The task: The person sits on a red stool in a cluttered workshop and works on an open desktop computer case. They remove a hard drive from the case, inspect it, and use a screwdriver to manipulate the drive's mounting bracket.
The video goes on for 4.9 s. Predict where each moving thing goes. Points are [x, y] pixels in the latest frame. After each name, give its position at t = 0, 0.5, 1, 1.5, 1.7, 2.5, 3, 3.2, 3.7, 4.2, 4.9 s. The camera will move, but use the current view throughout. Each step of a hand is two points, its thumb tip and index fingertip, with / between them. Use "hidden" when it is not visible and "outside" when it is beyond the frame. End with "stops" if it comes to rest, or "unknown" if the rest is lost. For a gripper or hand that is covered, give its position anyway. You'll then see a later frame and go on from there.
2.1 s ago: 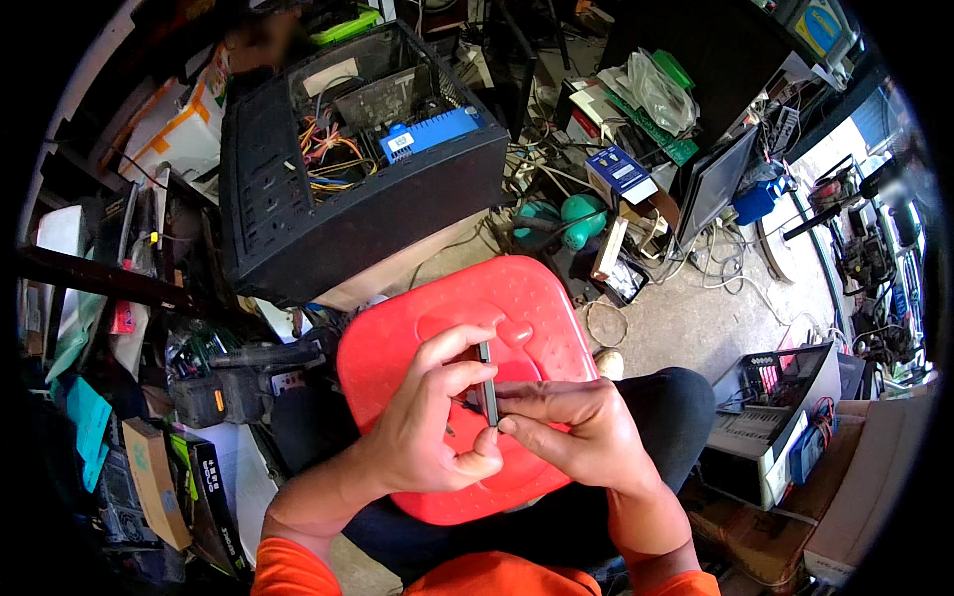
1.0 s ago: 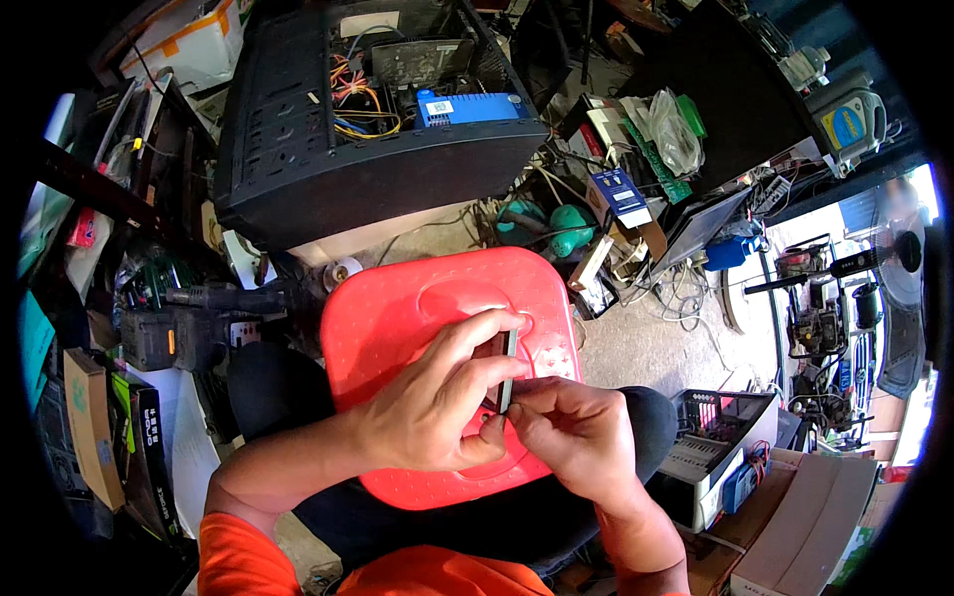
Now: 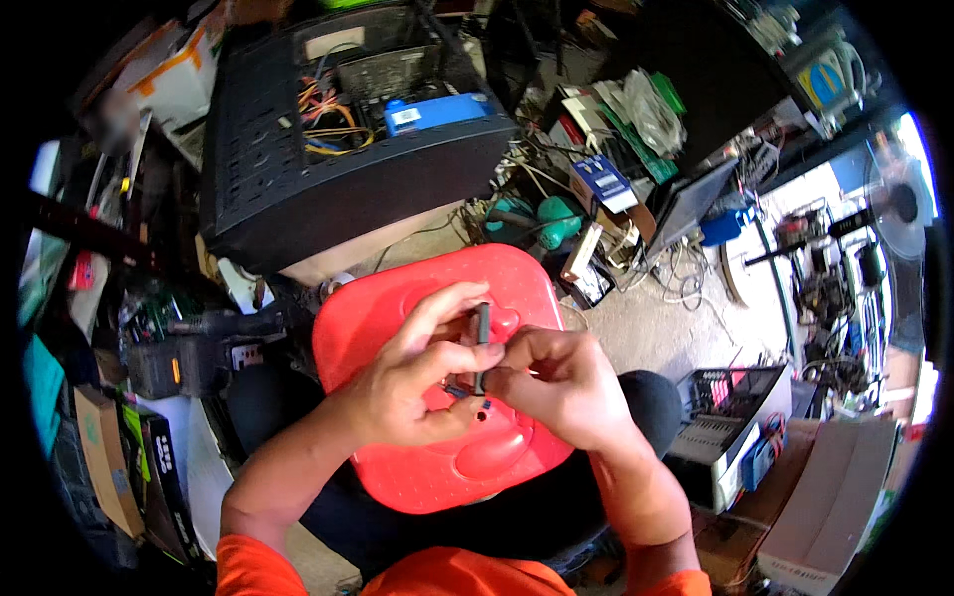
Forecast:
slim black 2.5-inch drive: [479, 349] [405, 336] [356, 306] [356, 325] [427, 310] [416, 326] [439, 352] [414, 345] [402, 323] [411, 324] [417, 327]
thin silver metal pry tool: hidden hidden [521, 319] [519, 350] [549, 364] [690, 335] [580, 340] [611, 323] [585, 395] [527, 433] [510, 440]
left hand: [480, 399]/[503, 353] [385, 367]/[358, 277] [311, 278]/[332, 218] [301, 301]/[318, 230] [385, 287]/[393, 238] [408, 290]/[415, 270] [496, 361]/[489, 358] [460, 325]/[451, 336] [380, 235]/[400, 271] [395, 239]/[409, 273] [400, 241]/[404, 286]
right hand: [495, 379]/[497, 387] [665, 299]/[653, 299] [513, 330]/[514, 333] [523, 360]/[525, 359] [553, 377]/[553, 377] [653, 324]/[647, 322] [531, 353]/[524, 346] [583, 331]/[574, 324] [536, 382]/[540, 366] [478, 403]/[506, 402] [471, 400]/[493, 397]

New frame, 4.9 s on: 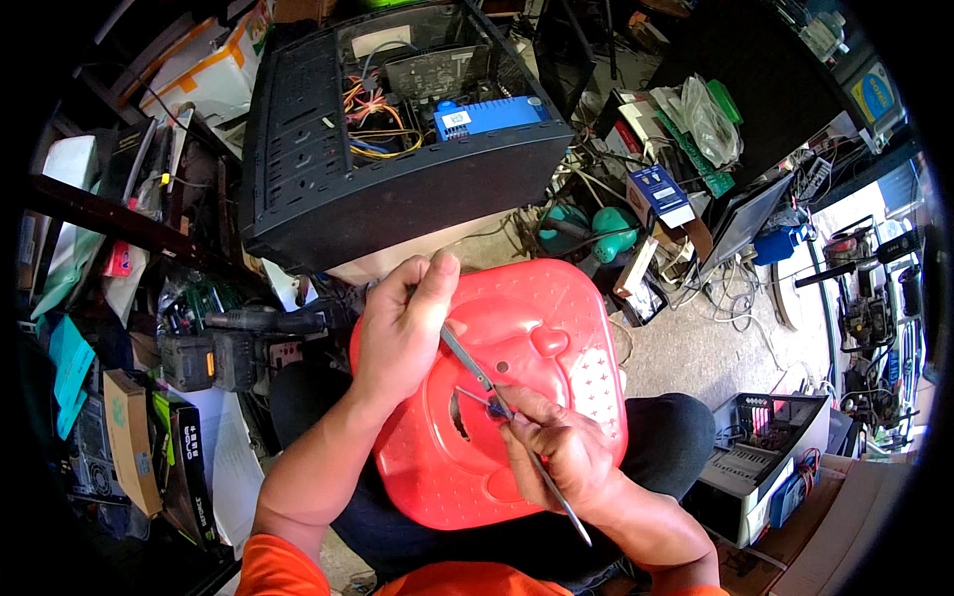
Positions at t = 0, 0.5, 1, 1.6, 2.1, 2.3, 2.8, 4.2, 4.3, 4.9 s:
thin silver metal pry tool: [543, 469] [543, 469] [534, 475] [560, 452] [537, 465] [522, 470] [530, 466] [544, 446] [532, 455] [540, 430]
left hand: [442, 255]/[445, 301] [438, 261]/[447, 310] [435, 259]/[451, 308] [440, 263]/[455, 307] [444, 264]/[460, 302] [448, 260]/[464, 300] [443, 265]/[459, 305] [452, 271]/[471, 305] [447, 270]/[467, 309] [448, 267]/[471, 295]
right hand: [507, 424]/[530, 425] [505, 425]/[529, 427] [505, 426]/[521, 433] [507, 418]/[532, 420] [498, 415]/[525, 425] [494, 408]/[515, 419] [492, 406]/[519, 419] [492, 394]/[520, 400] [487, 391]/[515, 402] [485, 381]/[513, 394]

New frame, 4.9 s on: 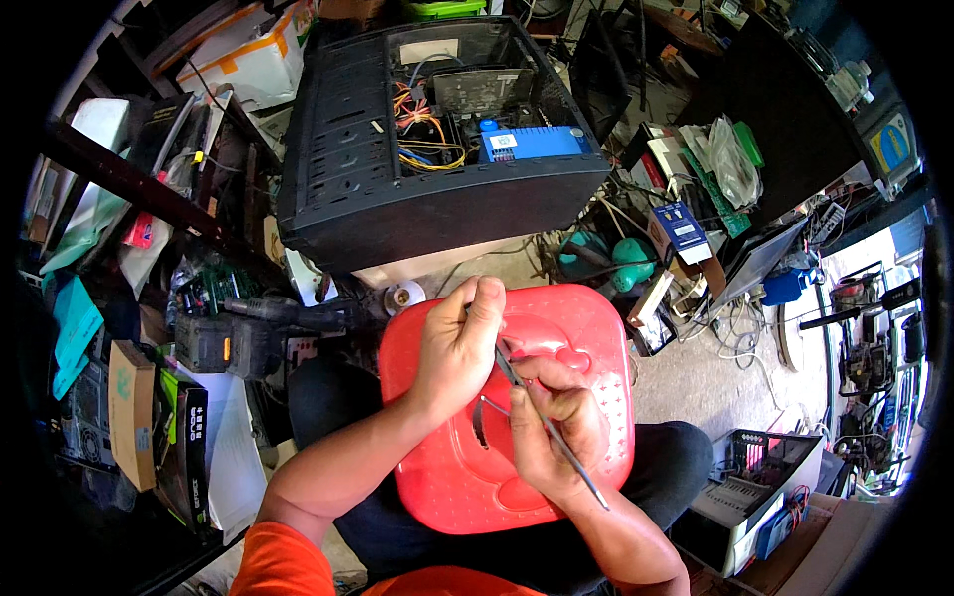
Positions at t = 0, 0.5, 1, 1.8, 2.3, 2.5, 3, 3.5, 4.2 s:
slim black 2.5-inch drive: [498, 352] [525, 340] [525, 349] [526, 348] [522, 347] [511, 343] [511, 349] stops
thin silver metal pry tool: [560, 443] [601, 440] [580, 453] [601, 434] [588, 446] [574, 449] [569, 458] [595, 433] [573, 444]
left hand: [490, 283]/[506, 312] [544, 401]/[532, 295] [543, 413]/[537, 313] [545, 404]/[527, 315] [547, 397]/[521, 317] [537, 401]/[512, 322] [535, 411]/[517, 326] [542, 413]/[523, 327] [541, 410]/[526, 328]
right hand: [513, 394]/[539, 408] [546, 391]/[569, 399] [549, 411]/[571, 419] [558, 405]/[572, 408] [547, 404]/[562, 408] [543, 407]/[558, 412] [544, 406]/[563, 421] [542, 402]/[568, 410] [530, 394]/[555, 406]

